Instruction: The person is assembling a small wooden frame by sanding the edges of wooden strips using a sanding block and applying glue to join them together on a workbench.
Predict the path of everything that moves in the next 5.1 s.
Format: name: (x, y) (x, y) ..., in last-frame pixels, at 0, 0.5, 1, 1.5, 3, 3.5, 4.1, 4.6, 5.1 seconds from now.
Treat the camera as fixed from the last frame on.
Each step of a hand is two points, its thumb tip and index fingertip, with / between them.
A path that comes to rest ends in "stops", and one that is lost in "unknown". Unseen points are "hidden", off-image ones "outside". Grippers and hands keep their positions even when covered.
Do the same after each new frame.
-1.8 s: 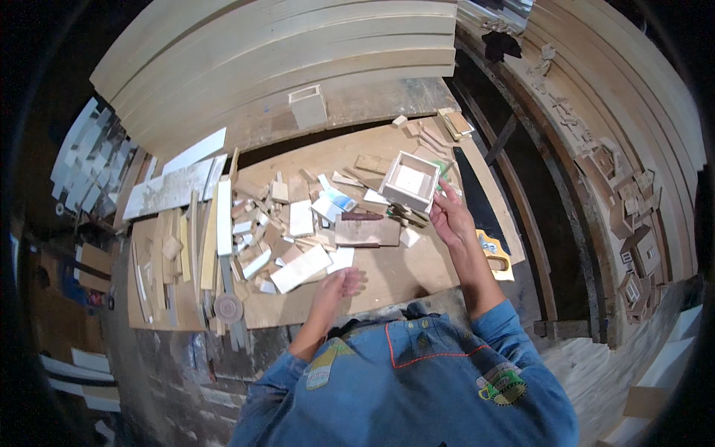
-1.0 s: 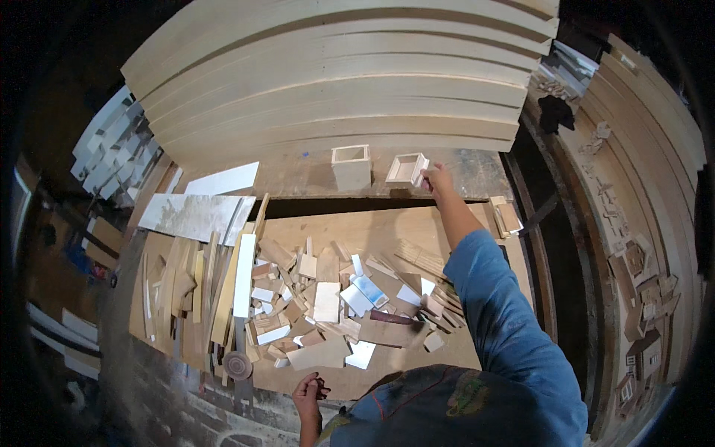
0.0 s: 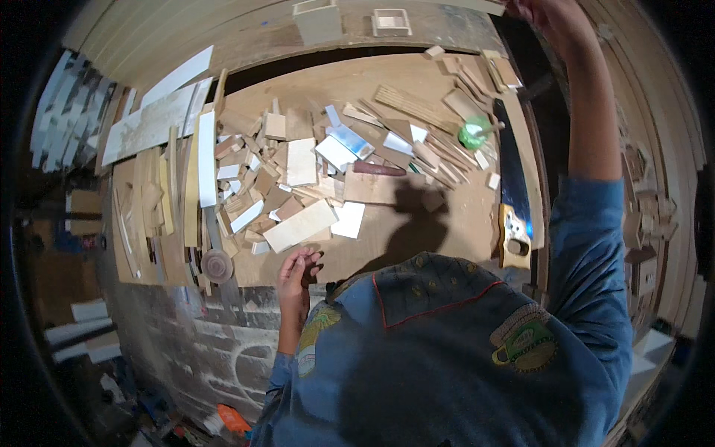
green plastic glue container: (474, 134) (474, 134) (474, 134) (476, 115) (442, 72) stops
wooden sanding block with maroon sandpaper: (383, 184) (383, 184) (383, 184) (383, 184) (383, 184) (383, 184) (376, 183) (400, 186) (486, 175)
thin wooden strip: hidden hidden hidden hidden (439, 149) (431, 173) (355, 201) (361, 213) (426, 210)
left hand: (299, 258)/(305, 249) (367, 245)/(371, 248) (354, 213)/(356, 227) (334, 240)/(342, 247) (370, 219)/(370, 243) (426, 188)/(430, 184) (352, 198)/(366, 181) (365, 230)/(375, 188) (412, 248)/(435, 205)
right hand: outside (486, 237)/(477, 236) (470, 164)/(503, 127) (464, 123)/(485, 80) (453, 153)/(452, 151) (441, 176)/(447, 173) (379, 204)/(368, 169) (392, 229)/(388, 175) (458, 221)/(473, 169)

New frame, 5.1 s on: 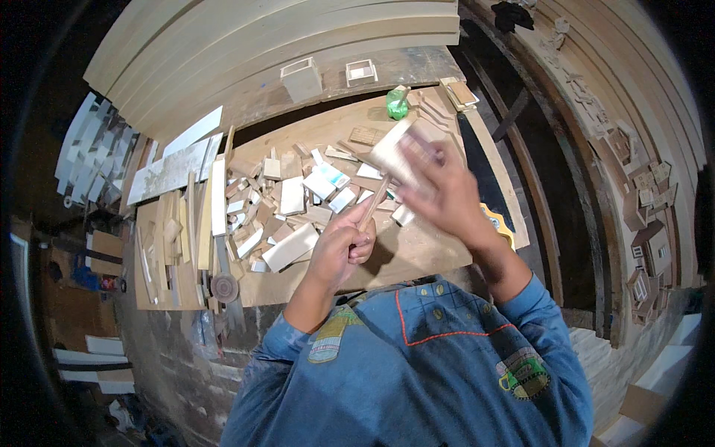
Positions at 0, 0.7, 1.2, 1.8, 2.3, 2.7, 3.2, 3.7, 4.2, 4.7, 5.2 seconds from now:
wooden sanding block with maroon sandpaper: (404, 160) (428, 168) (470, 135) (428, 181) (425, 176) (417, 198) (424, 189) (392, 189) (388, 201) (379, 211) (406, 192)
thin wooden strip: (373, 205) (379, 195) (389, 202) (394, 232) (386, 232) (346, 196) (387, 199) (389, 222) (378, 228) (365, 223) (352, 218)
left hand: (363, 236)/(383, 202) (378, 213)/(385, 203) (381, 222)/(387, 206) (395, 239)/(400, 232) (390, 237)/(391, 231) (333, 181)/(336, 172) (379, 209)/(374, 197) (394, 224)/(398, 221) (392, 226)/(395, 221) (395, 231)/(387, 227) (343, 185)/(361, 183)
right hand: (398, 207)/(394, 158) (418, 212)/(427, 154) (443, 171)/(457, 125) (414, 240)/(411, 180) (415, 233)/(409, 174) (421, 196)/(410, 171) (434, 177)/(410, 172) (392, 219)/(394, 176) (388, 227)/(391, 182) (381, 242)/(383, 192) (405, 219)/(407, 175)

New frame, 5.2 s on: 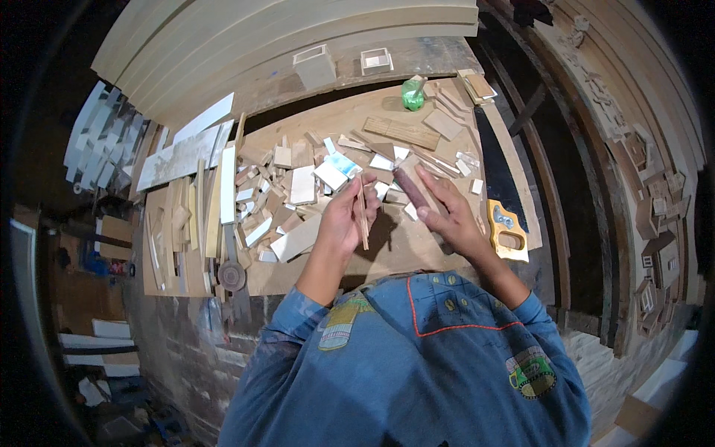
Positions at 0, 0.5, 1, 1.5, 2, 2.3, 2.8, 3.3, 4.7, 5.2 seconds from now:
wooden sanding block with maroon sandpaper: (418, 188) (375, 212) (365, 208) (410, 228) (380, 244) (399, 248) stops
thin wooden strip: (362, 212) (367, 234) (352, 230) (340, 195) (361, 221) (370, 234) (388, 226) (393, 224) (402, 219) (404, 214)
thin wooden strip: hidden hidden hidden hidden hidden (420, 186) (423, 210) (426, 217) (411, 222) (410, 214)
left hand: (354, 178)/(372, 176) (364, 180)/(379, 169) (349, 176)/(364, 164) (329, 182)/(335, 172) (349, 195)/(358, 187) (362, 210)/(374, 210) (392, 206)/(402, 211) (407, 204)/(411, 207) (400, 226)/(402, 228) (407, 221)/(409, 218)
right hand: (416, 216)/(420, 170) (380, 254)/(374, 207) (377, 257)/(360, 213) (419, 253)/(406, 212) (384, 255)/(377, 229) (429, 197)/(428, 182) (440, 226)/(434, 222) (435, 235)/(438, 220) (416, 218)/(413, 220) (420, 213)/(420, 209)

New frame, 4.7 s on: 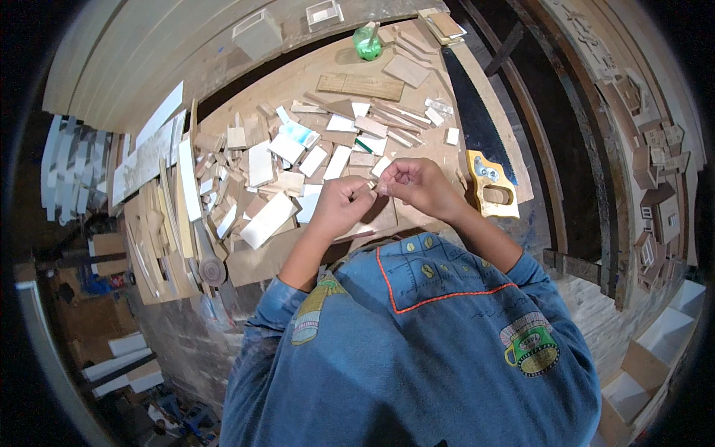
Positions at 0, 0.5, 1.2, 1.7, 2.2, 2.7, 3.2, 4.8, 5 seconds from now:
hand saw with yellow handle: (477, 132) (477, 132) (476, 133) (506, 217) (492, 207) (482, 211) (496, 276) (442, 120) (442, 120)
thin wooden strip: (370, 186) (370, 179) (373, 199) (446, 220) (459, 187) (459, 186) (456, 181) (338, 197) (344, 187)
thin wooden strip: (379, 188) (377, 179) (377, 203) (451, 220) (464, 188) (462, 187) (459, 182) (376, 174) (386, 161)
left hand: (368, 194)/(371, 195) (374, 187)/(377, 182) (391, 184)/(392, 180) (450, 225)/(450, 218) (455, 190)/(457, 185) (451, 186)/(452, 182) (458, 189)/(456, 182) (352, 166)/(350, 151) (359, 155)/(356, 145)
right hand: (383, 184)/(381, 186) (388, 178)/(388, 172) (487, 208)/(486, 197) (492, 300)/(498, 292) (490, 273)/(490, 282) (480, 276)/(483, 284) (495, 332)/(493, 328) (401, 194)/(400, 179) (412, 190)/(408, 163)

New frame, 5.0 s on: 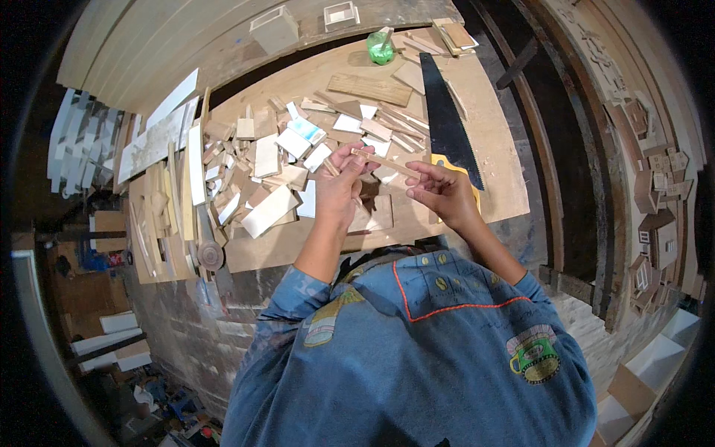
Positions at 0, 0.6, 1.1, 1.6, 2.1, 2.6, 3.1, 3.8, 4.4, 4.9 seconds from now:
wooden sanding block with maroon sandpaper: (372, 213) (372, 213) (372, 213) (372, 213) (372, 213) (372, 213) (372, 213) (355, 219) (350, 209) (368, 234)
thin wooden strip: (344, 184) (346, 187) (326, 177) (333, 162) (350, 171) (349, 182) (340, 205) (329, 231) (333, 248) (347, 285)
thin wooden strip: (387, 163) (391, 171) (401, 120) hidden hidden hidden hidden hidden hidden hidden
thin wooden strip: hidden hidden hidden (413, 136) (386, 159) (372, 158) (369, 180) (330, 238) (345, 233) (360, 259)
left hand: (360, 155)/(360, 145) (363, 165)/(359, 165) (346, 166)/(338, 161) (350, 149)/(350, 141) (360, 134)/(367, 132) (354, 140)/(364, 125) (368, 173)/(371, 171) (325, 228)/(335, 217) (347, 241)/(348, 224) (356, 266)/(363, 257)
right hand: (409, 193)/(408, 167) (414, 182)/(412, 169) (415, 140)/(418, 134) (430, 146)/(425, 150) (411, 166)/(398, 169) (398, 187)/(388, 178) (382, 186)/(381, 197) (361, 213)/(343, 191) (370, 226)/(343, 195) (379, 257)/(364, 230)

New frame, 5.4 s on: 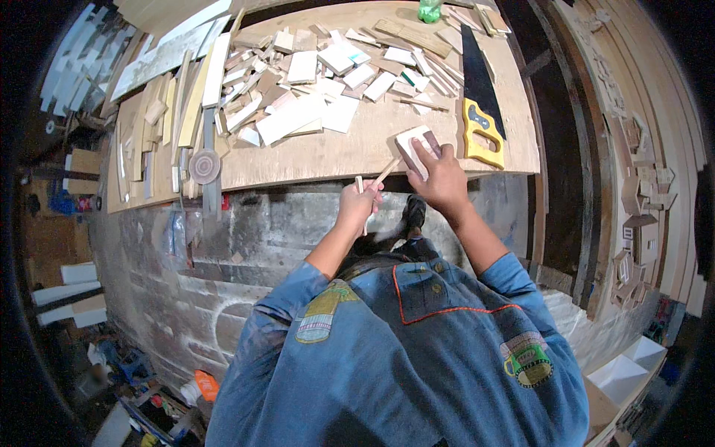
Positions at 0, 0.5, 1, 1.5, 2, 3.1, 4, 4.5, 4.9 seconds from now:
wooden sanding block with maroon sandpaper: (420, 151) (401, 172) (412, 143) (421, 137) (389, 171) (419, 143) (370, 164) (341, 182) (347, 180)
thin wooden strip: (362, 203) (364, 205) (359, 197) (362, 203) (363, 206) (341, 187) (312, 191) (303, 206) (307, 202)
thin wooden strip: (385, 172) (378, 185) (381, 168) (386, 161) (381, 162) (380, 153) (344, 190) (329, 218) (291, 193)
left hand: (376, 186)/(381, 190) (375, 187)/(383, 188) (372, 177)/(380, 187) (367, 178)/(374, 188) (365, 179)/(369, 188) (357, 172)/(362, 175) (343, 179)/(353, 180) (330, 193)/(340, 198) (280, 157)/(292, 147)
right hand: (411, 182)/(412, 150) (403, 197)/(399, 164) (411, 166)/(412, 137) (414, 159)/(415, 128) (391, 196)/(385, 164) (443, 134)/(401, 125) (377, 194)/(381, 135) (364, 216)/(349, 147) (352, 220)/(346, 152)

